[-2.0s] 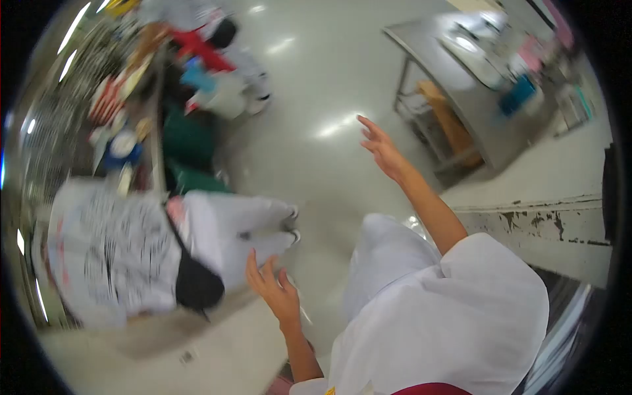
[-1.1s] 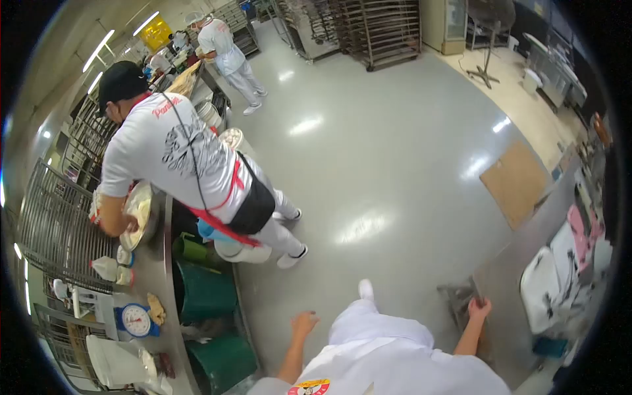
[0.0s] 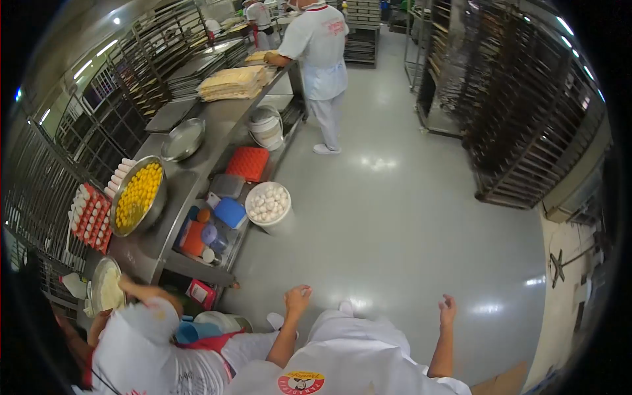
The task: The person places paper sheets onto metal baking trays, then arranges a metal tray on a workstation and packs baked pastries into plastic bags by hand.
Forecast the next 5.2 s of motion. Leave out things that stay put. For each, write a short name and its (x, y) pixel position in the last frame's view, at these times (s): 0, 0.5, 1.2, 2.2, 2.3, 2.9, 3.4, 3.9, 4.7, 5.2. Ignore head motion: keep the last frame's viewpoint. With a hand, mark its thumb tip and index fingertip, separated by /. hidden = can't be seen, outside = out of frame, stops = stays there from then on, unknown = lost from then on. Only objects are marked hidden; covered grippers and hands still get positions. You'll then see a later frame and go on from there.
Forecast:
left hand: (312, 289)/(309, 288) (288, 179)/(285, 180) (209, 95)/(210, 97) (184, 76)/(185, 78) (184, 75)/(185, 77) (186, 61)/(186, 62) (187, 63)/(187, 64) (191, 68)/(191, 70) (170, 62)/(168, 62) (166, 72)/(165, 72)
right hand: (446, 302)/(446, 299) (414, 221)/(414, 222) (256, 66)/(254, 65) (212, 48)/(212, 48) (211, 49)/(211, 49) (201, 67)/(198, 66) (200, 67)/(198, 68) (201, 66)/(205, 67) (187, 121)/(188, 121) (188, 118)/(184, 118)

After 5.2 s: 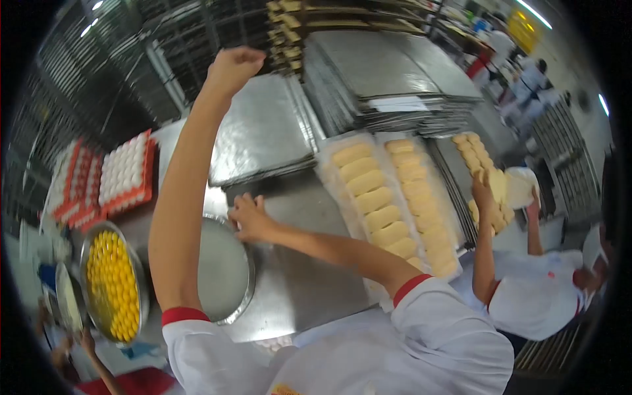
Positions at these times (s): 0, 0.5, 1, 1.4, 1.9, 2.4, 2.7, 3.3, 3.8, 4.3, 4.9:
left hand: (261, 63)/(262, 57) (351, 94)/(349, 93) (353, 91)/(352, 91) (364, 92)/(363, 86) (395, 105)/(393, 99) (339, 44)/(348, 44) (197, 168)/(204, 146) (214, 315)/(206, 304) (230, 300)/(222, 287) (341, 146)/(340, 135) (395, 97)/(395, 94)
right hand: (240, 233)/(234, 225) (302, 189)/(293, 177) (409, 94)/(412, 90) (410, 90)/(412, 93) (417, 90)/(421, 92) (371, 109)/(368, 106) (287, 213)/(289, 208) (304, 266)/(298, 269) (322, 270)/(298, 257) (392, 134)/(386, 123) (407, 101)/(413, 100)

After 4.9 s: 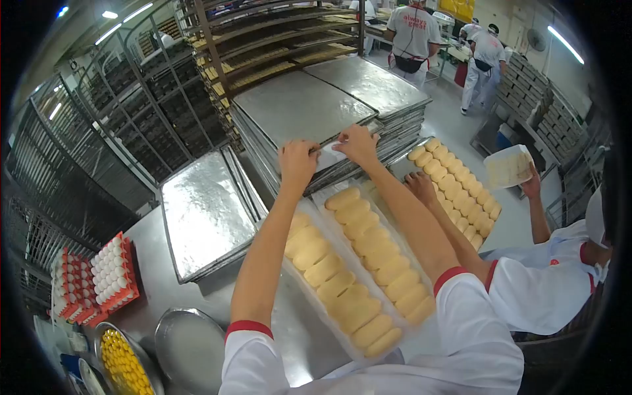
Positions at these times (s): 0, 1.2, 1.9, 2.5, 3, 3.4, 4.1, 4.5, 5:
bunch of white paper sheets: (330, 155) (331, 142) (333, 136) (327, 135) (329, 135) (338, 128) (189, 167) hidden hidden
left hand: (317, 153)/(317, 149) (326, 137)/(318, 135) (330, 137)/(322, 120) (320, 131)/(309, 116) (319, 140)/(320, 136) (330, 138)/(325, 138) (84, 219)/(79, 215) unknown
right hand: (334, 149)/(342, 144) (350, 131)/(355, 126) (345, 124)/(346, 120) (338, 145)/(343, 139) (342, 132)/(343, 131) (346, 117)/(342, 112) (364, 138)/(342, 115) (200, 320)/(138, 252) unknown

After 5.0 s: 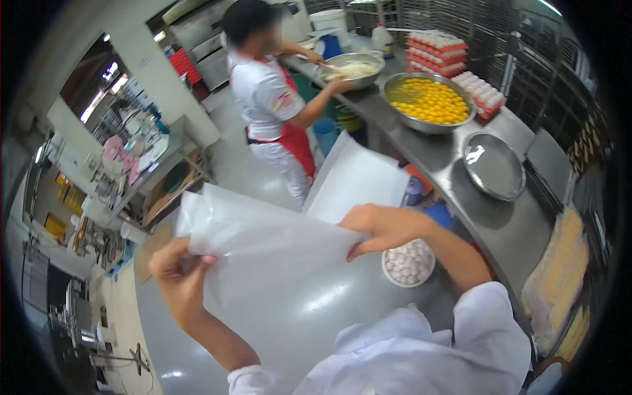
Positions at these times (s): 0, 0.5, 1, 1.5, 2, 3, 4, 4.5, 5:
bunch of white paper sheets: (291, 232) (191, 212) (166, 158) (186, 117) (192, 94) (202, 73) (181, 82) (172, 92) (174, 87)
left hand: (216, 252)/(202, 248) (152, 199)/(149, 201) (137, 151)/(137, 154) (168, 111)/(168, 112) (179, 93)/(178, 94) (192, 74)/(192, 76) (170, 88)/(170, 89) (162, 97)/(162, 98) (163, 99)/(162, 100)
right hand: (356, 262)/(336, 235) (221, 218)/(219, 212) (189, 161)/(188, 160) (204, 115)/(205, 114) (208, 88)/(209, 89) (215, 67)/(216, 67) (187, 75)/(188, 76) (180, 83)/(180, 84) (186, 76)/(185, 77)

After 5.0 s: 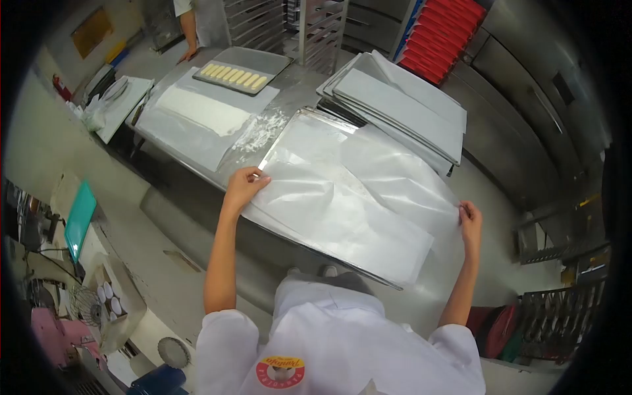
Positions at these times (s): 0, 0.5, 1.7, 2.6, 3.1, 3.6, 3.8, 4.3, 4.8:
bunch of white paper sheets: (380, 188) (411, 177) (374, 208) (349, 212) (339, 204) (383, 186) (425, 181) (456, 229) (434, 239)
white paper sheet: (331, 217) (330, 219) (318, 213) (315, 212) (317, 219) (319, 225) (326, 222) (328, 220) (325, 229)
left hand: (270, 182)/(265, 181) (264, 185)/(257, 186) (282, 175)/(277, 175) (283, 177)/(277, 179) (284, 166)/(281, 165) (242, 197)/(236, 196) (247, 192)/(238, 195) (234, 180)/(242, 186) (235, 196)/(245, 190)
right hand: (462, 208)/(459, 205) (468, 191)/(465, 192) (447, 203)/(442, 201) (419, 210)/(416, 207) (354, 188)/(351, 179) (406, 179)/(406, 180) (448, 182)/(446, 181) (467, 230)/(464, 227) (444, 248)/(441, 242)

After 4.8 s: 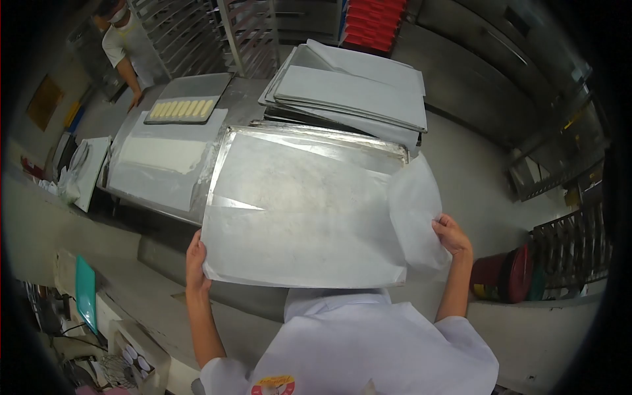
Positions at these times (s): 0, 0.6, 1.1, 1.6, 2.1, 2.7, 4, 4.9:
bunch of white paper sheets: (419, 217) (483, 214) (486, 241) (473, 238) (415, 196) (334, 195) (341, 174) (335, 215)
white paper sheet: (301, 242) (343, 157) (361, 90) (349, 100) stops
paper-lined metal baking tray: (306, 207) (342, 128) (358, 79) (350, 88) stops
left hand: (203, 240)/(213, 229) (220, 140)/(230, 132) (283, 63)/(283, 62) (281, 86)/(273, 74) (391, 144)/(381, 123) (281, 176)/(286, 163) (265, 140)/(255, 131) (286, 215)/(283, 199)
right hand: (432, 224)/(427, 218) (489, 217)/(486, 206) (497, 243)/(495, 238) (486, 239)/(484, 234) (439, 194)/(435, 191) (351, 170)/(349, 162) (383, 182)/(385, 184) (311, 198)/(309, 183)

